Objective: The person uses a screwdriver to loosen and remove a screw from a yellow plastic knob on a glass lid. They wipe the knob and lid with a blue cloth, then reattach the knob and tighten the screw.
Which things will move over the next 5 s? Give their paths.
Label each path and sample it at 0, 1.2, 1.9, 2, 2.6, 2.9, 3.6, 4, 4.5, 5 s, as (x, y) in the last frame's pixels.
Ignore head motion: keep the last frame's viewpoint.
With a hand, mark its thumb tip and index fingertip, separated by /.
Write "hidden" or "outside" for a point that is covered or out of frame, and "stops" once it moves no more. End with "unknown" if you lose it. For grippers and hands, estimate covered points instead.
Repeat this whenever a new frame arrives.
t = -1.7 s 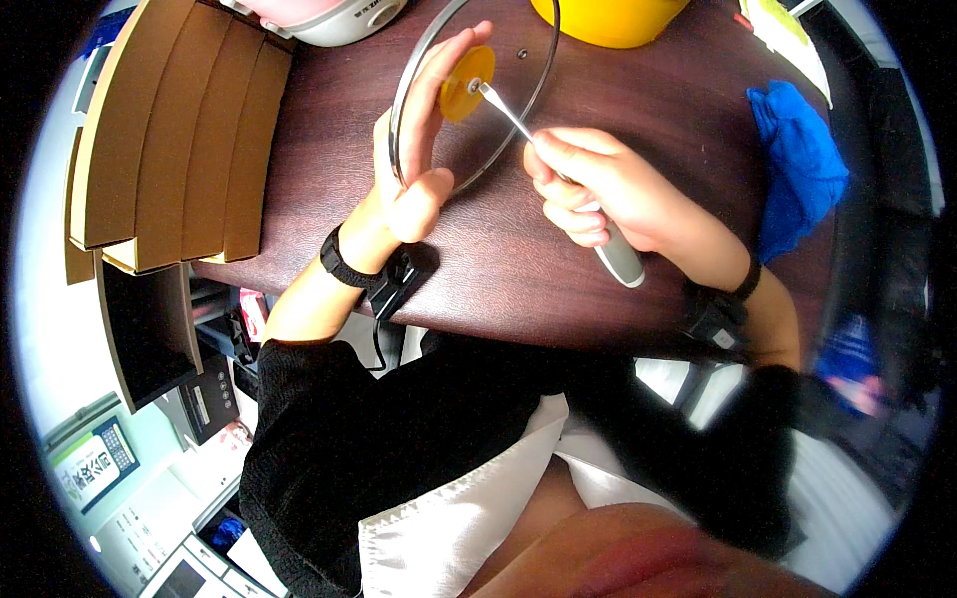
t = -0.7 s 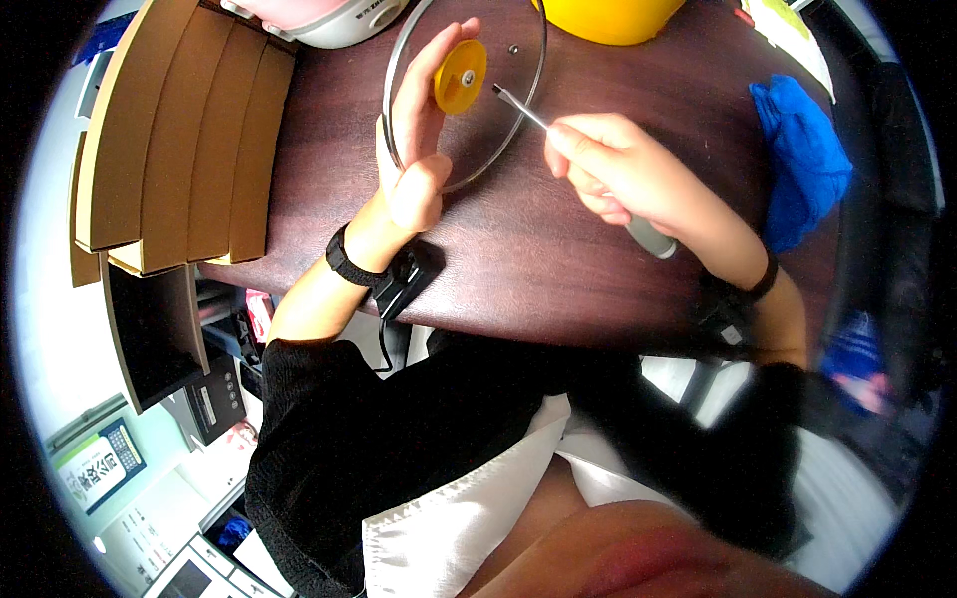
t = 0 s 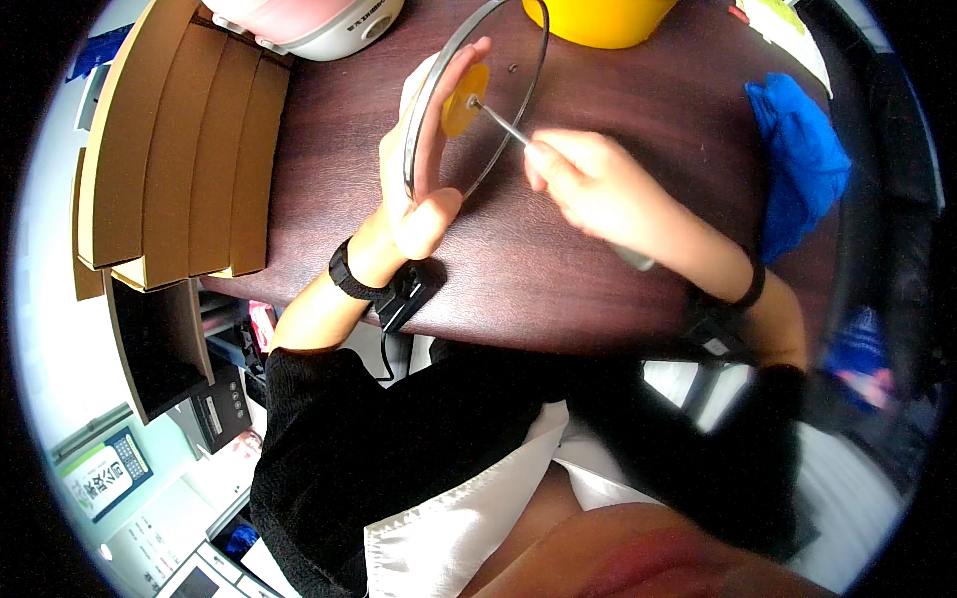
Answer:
round glass lid: (474, 99) (478, 99) (479, 103) (482, 99) (474, 124) (477, 125) (494, 100) (479, 96) stops
yellow plastic knob: (465, 97) (470, 95) (478, 102) (479, 98) (473, 122) (475, 124) (484, 95) (470, 90) stops
gray-handled screwdriver: (573, 185) (578, 187) (577, 190) (579, 186) (572, 195) (574, 196) (587, 194) (607, 144) (577, 187) (581, 187)
small screw with washer: (473, 100) (480, 99) (485, 104) (487, 99) (479, 124) (481, 125) (495, 99) (482, 95) stops
left hand: (457, 187)/(469, 53) (438, 155)/(464, 41) (458, 157)/(472, 56) (467, 150)/(469, 50) (398, 64)/(484, 84) (420, 103)/(484, 89) (454, 197)/(488, 62) (441, 171)/(470, 53) (453, 152)/(465, 51) (442, 171)/(474, 55)
right hand: (528, 153)/(546, 178) (535, 144)/(545, 187) (534, 144)/(541, 186) (535, 140)/(543, 183) (526, 158)/(535, 196) (529, 160)/(539, 196) (542, 147)/(553, 184) (552, 133)/(578, 136) (536, 142)/(544, 189) (539, 139)/(551, 186)

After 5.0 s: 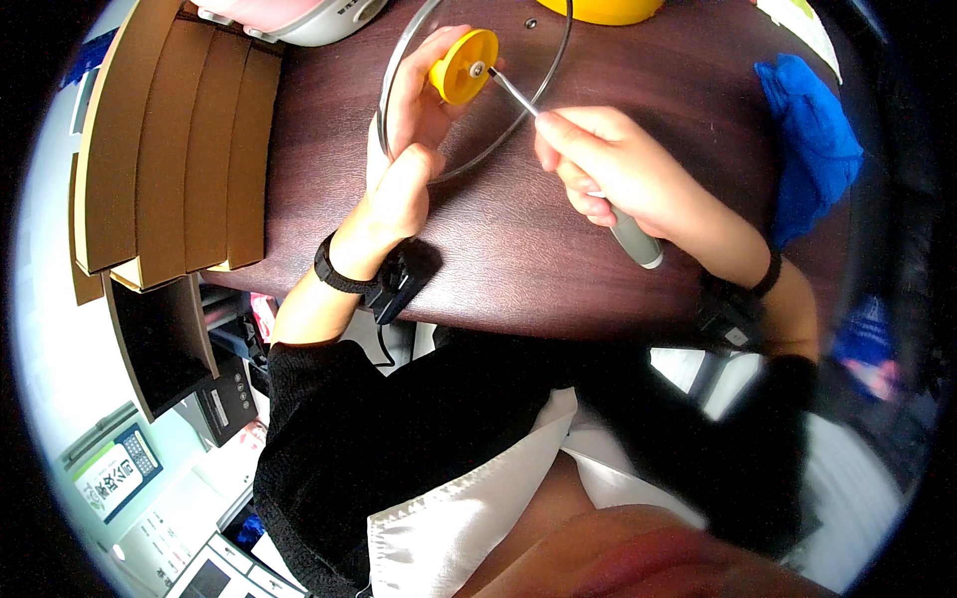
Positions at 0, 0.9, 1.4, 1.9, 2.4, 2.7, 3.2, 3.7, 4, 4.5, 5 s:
yellow plastic knob: (465, 66) (467, 68) (468, 67) (469, 73) (453, 64) (468, 70) (472, 73) (478, 76) (468, 71) (475, 64) (491, 62)
gray-handled screwdriver: (585, 169) (578, 177) (581, 173) (601, 137) (596, 148) (585, 163) (583, 164) (599, 148) (606, 121) (596, 137) (642, 89)
small screw with washer: (477, 70) (480, 73) (479, 71) (484, 85) (465, 67) (479, 73) (482, 77) (489, 80) (480, 73) (483, 65) (496, 60)
left hand: (438, 155)/(468, 33) (435, 164)/(458, 33) (440, 163)/(455, 27) (453, 172)/(471, 45) (444, 151)/(445, 22) (449, 151)/(460, 28) (432, 146)/(462, 28) (450, 164)/(478, 36) (437, 128)/(464, 30) (411, 88)/(454, 31) (425, 97)/(478, 34)
right hand: (540, 119)/(554, 168) (532, 127)/(549, 179) (540, 122)/(552, 174) (549, 123)/(567, 133) (548, 119)/(557, 140) (539, 123)/(552, 166) (539, 125)/(558, 170) (544, 119)/(565, 133) (553, 110)/(578, 118) (553, 103)/(565, 141) (612, 40)/(609, 67)

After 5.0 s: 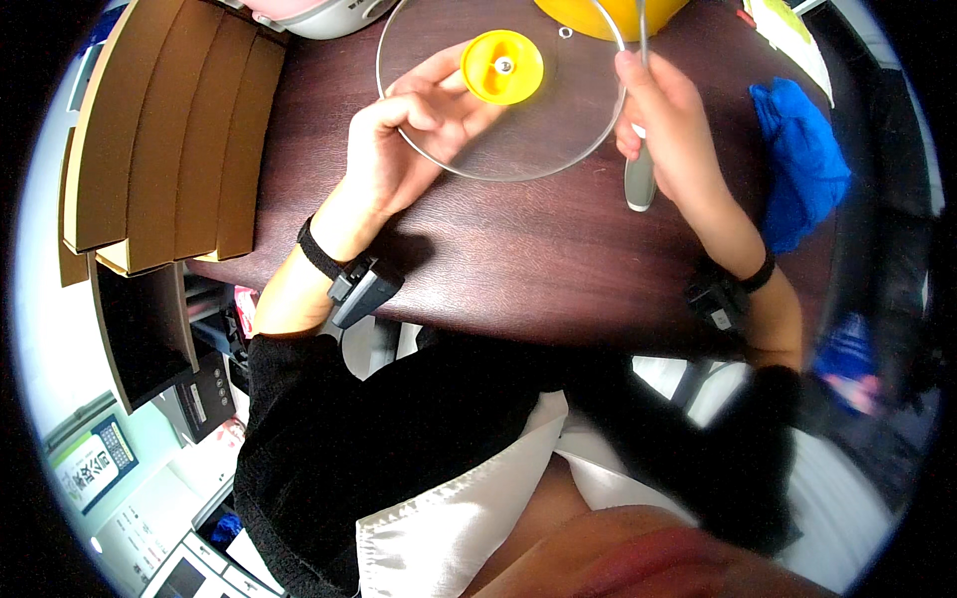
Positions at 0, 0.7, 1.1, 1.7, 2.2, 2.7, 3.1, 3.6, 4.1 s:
round glass lid: (501, 69) (515, 63) (500, 50) (524, 67) (516, 60) (518, 66) (496, 50) (511, 57) (516, 63)
yellow plastic knob: (501, 67) (512, 64) (496, 48) (515, 62) (507, 54) (504, 53) (484, 41) (499, 50) (503, 53)
gray-handled screwdriver: (643, 105) (636, 98) (594, 161) (588, 165) (587, 166) (607, 136) (598, 143) (593, 160) (603, 141)
left hand: (434, 96)/(489, 40) (475, 85)/(494, 40) (461, 75)/(472, 31) (482, 102)/(493, 49) (471, 96)/(480, 38) (472, 106)/(477, 45) (459, 86)/(461, 29) (467, 94)/(473, 36) (471, 97)/(479, 44)
right hand: (618, 56)/(612, 81) (612, 58)/(623, 102) (563, 106)/(582, 171) (555, 109)/(577, 172) (556, 111)/(577, 175) (557, 113)/(596, 130) (559, 105)/(590, 156) (563, 97)/(587, 169) (556, 110)/(599, 134)

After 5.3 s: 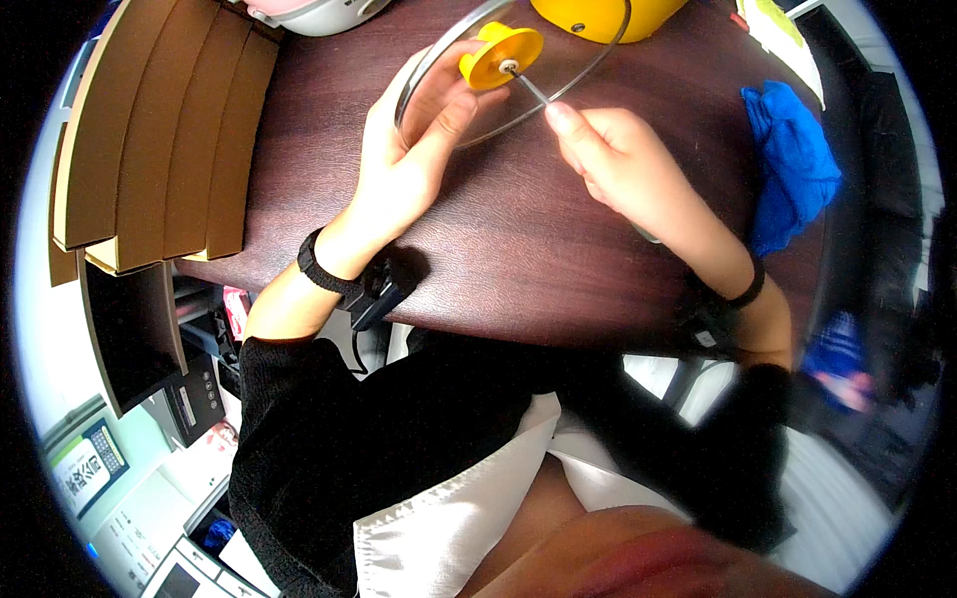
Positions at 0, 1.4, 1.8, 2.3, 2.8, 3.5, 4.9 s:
round glass lid: (510, 63) (507, 59) (507, 61) (512, 63) (507, 60) (471, 46) (459, 55)
yellow plastic knob: (501, 55) (496, 53) (498, 53) (499, 55) (496, 54) (457, 35) (402, 37)
gray-handled screwdriver: (594, 157) (593, 155) (594, 160) (598, 146) (597, 142) (610, 143) (622, 143)
small screw with washer: (510, 67) (508, 64) (511, 64) (510, 66) (507, 65) (578, 166) hidden
left hand: (470, 96)/(477, 39) (466, 94)/(473, 40) (461, 96)/(473, 43) (464, 98)/(473, 44) (462, 95)/(471, 41) (439, 69)/(434, 23) (401, 53)/(393, 30)
right hand: (547, 110)/(575, 167) (552, 105)/(582, 168) (558, 100)/(588, 173) (552, 110)/(579, 152) (550, 107)/(579, 150) (566, 102)/(593, 161) (587, 148)/(607, 150)

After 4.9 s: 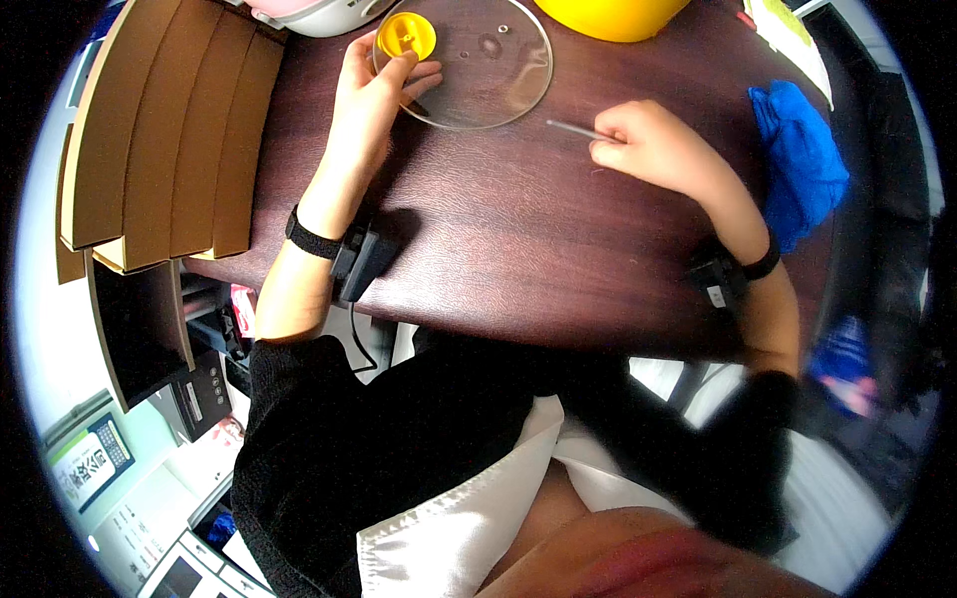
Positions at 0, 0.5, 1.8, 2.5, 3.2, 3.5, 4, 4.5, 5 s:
round glass lid: (464, 55) (467, 55) (463, 62) (466, 62) (466, 62) (488, 72) (493, 73) (462, 46) (404, 19)
yellow plastic knob: (407, 37) (403, 52) (406, 57) (408, 57) (411, 58) (428, 72) (426, 75) (397, 41) (343, 23)
gray-handled screwdriver: (628, 144) (646, 138) (662, 109) (662, 111) (662, 107) (646, 115) (673, 115) (674, 114) (712, 110)
small screw with washer: hidden hidden (615, 91) (618, 88) (621, 90) (606, 106) (621, 109) (634, 112) (648, 115)
left hand: (406, 53)/(397, 30) (408, 53)/(395, 42) (383, 33)/(373, 34) (391, 35)/(378, 37) (399, 47)/(392, 42) (413, 54)/(418, 55) (416, 64)/(428, 51) (379, 33)/(390, 6) (313, 23)/(313, 1)
right hand: (592, 148)/(613, 150) (604, 124)/(612, 141) (619, 90)/(597, 94) (622, 89)/(606, 87) (624, 91)/(609, 90) (611, 104)/(601, 108) (642, 102)/(641, 105) (650, 99)/(655, 96) (696, 112)/(694, 93)

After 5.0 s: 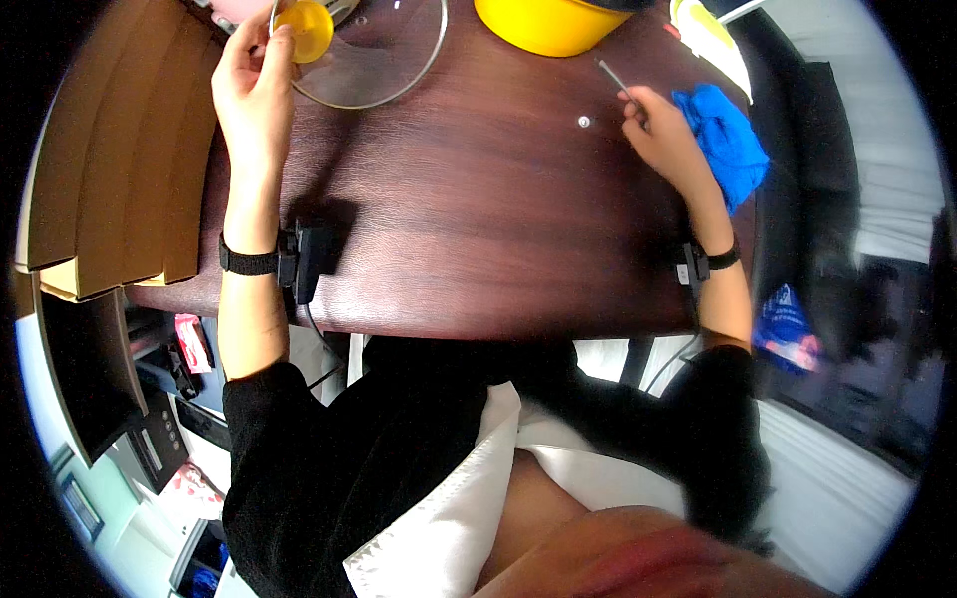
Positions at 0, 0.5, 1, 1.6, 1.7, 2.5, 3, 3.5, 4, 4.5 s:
round glass lid: (359, 30) (358, 27) (351, 45) (425, 118) (421, 128) (435, 146) stops
yellow plastic knob: (305, 30) (301, 31) (300, 26) (422, 117) (428, 132) (463, 178) (462, 102) (454, 119) (436, 126) (432, 124)
blue cloth: (727, 142) (727, 142) (710, 157) (746, 205) (742, 204) (730, 205) (768, 232) (790, 273) (744, 271) (709, 248)
left hand: (277, 27)/(278, 5) (281, 24)/(286, 1) (286, 37)/(285, 1) (411, 181)/(461, 138) (421, 190)/(465, 153) (452, 193)/(479, 164) (460, 76)/(482, 64) (465, 102)/(479, 90) (441, 97)/(457, 92) (435, 102)/(453, 91)
right hand: (628, 116)/(626, 99) (667, 102)/(665, 76) (724, 117)/(739, 104) (802, 208)/(808, 206) (797, 210)/(804, 207) (774, 209)/(779, 203) (851, 240)/(855, 237) (859, 307)/(859, 298) (834, 294)/(815, 269) (699, 193)/(719, 179)

